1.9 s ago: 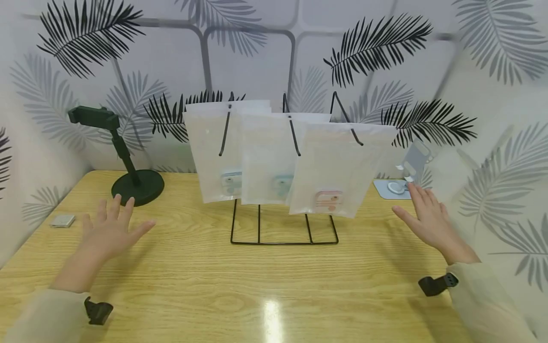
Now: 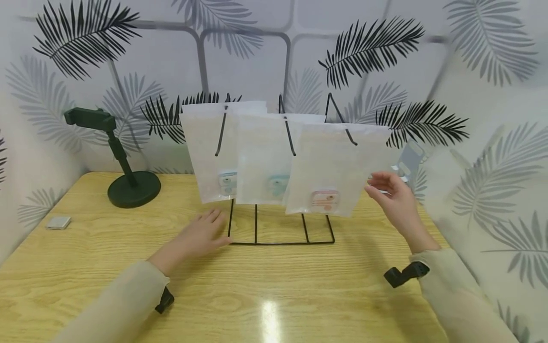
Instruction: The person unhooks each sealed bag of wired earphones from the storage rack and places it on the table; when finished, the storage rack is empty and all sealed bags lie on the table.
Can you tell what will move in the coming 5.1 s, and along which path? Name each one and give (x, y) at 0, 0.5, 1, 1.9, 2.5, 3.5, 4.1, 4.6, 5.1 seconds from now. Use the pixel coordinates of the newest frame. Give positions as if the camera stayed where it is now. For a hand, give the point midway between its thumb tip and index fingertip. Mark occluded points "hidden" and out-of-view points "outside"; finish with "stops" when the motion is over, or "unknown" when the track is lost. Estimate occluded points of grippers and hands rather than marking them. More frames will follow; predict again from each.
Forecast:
sealed bag of pink earphones: (331, 170) (330, 169) (329, 169) (333, 170) (337, 173) (355, 194) (399, 214) (432, 221) (414, 224)
right hand: (362, 180) (360, 180) (358, 179) (350, 180) (354, 183) (378, 198) (417, 212) (448, 220) (430, 218)

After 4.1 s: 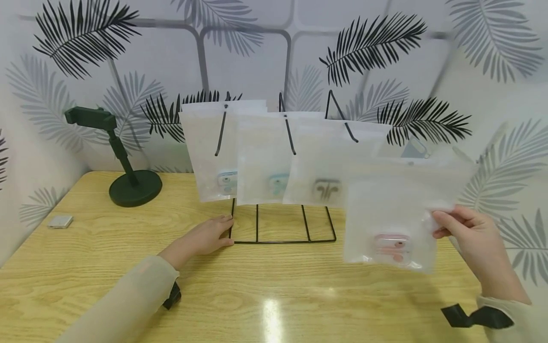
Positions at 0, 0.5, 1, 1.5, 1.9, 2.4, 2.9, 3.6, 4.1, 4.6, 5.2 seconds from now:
sealed bag of pink earphones: (401, 212) (435, 219) (417, 223) (394, 214) (381, 215) (365, 220) (354, 217) (355, 214) (358, 215) stops
right hand: (419, 210) (451, 218) (432, 216) (408, 203) (391, 203) (374, 208) (370, 206) (371, 205) (372, 203) (373, 203) (377, 192)

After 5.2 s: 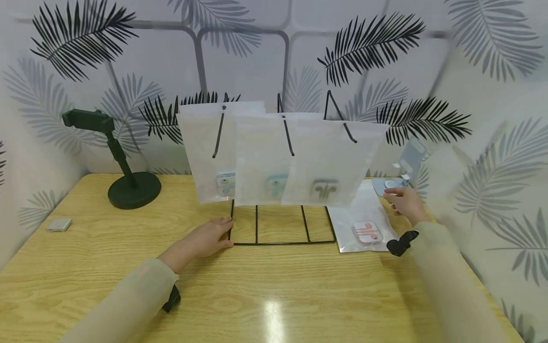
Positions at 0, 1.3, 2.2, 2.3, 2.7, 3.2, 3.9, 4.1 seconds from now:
sealed bag of black earphones: (331, 163) (332, 163) (333, 164) (334, 165) (339, 171) (347, 184) (369, 200) (384, 212)
right hand: (377, 192) (352, 169) (355, 175) (356, 175) (362, 178) (372, 187) (394, 205) (407, 215)

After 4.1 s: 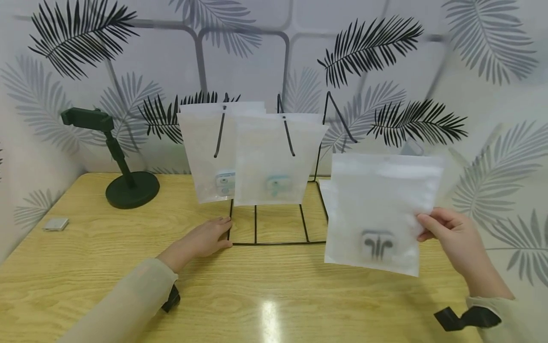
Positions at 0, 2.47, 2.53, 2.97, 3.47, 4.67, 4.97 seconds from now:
sealed bag of black earphones: (382, 212) (444, 301) (444, 301) (451, 299) (461, 297) stops
right hand: (404, 215) (459, 281) (459, 280) unknown

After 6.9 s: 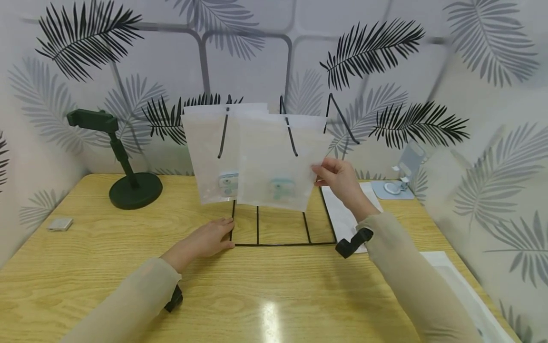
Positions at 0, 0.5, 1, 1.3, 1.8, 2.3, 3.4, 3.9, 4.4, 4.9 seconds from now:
sealed bag of teal earphones: (280, 167) (284, 180) (290, 188) (293, 197) (297, 204) (308, 215) (332, 282) (349, 295) (356, 301) (357, 308)
right hand: (310, 169) (316, 179) (322, 189) (327, 195) (332, 201) (342, 211) (365, 260) (381, 276) (384, 284) (383, 291)

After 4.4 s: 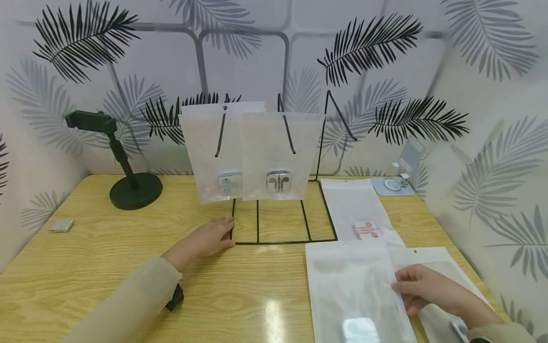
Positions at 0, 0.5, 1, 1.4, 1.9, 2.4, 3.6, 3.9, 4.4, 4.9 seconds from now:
right hand: (384, 280) (384, 287) (381, 285) (382, 285) (385, 282) (372, 235) (309, 156) (307, 157) (307, 159) (308, 161)

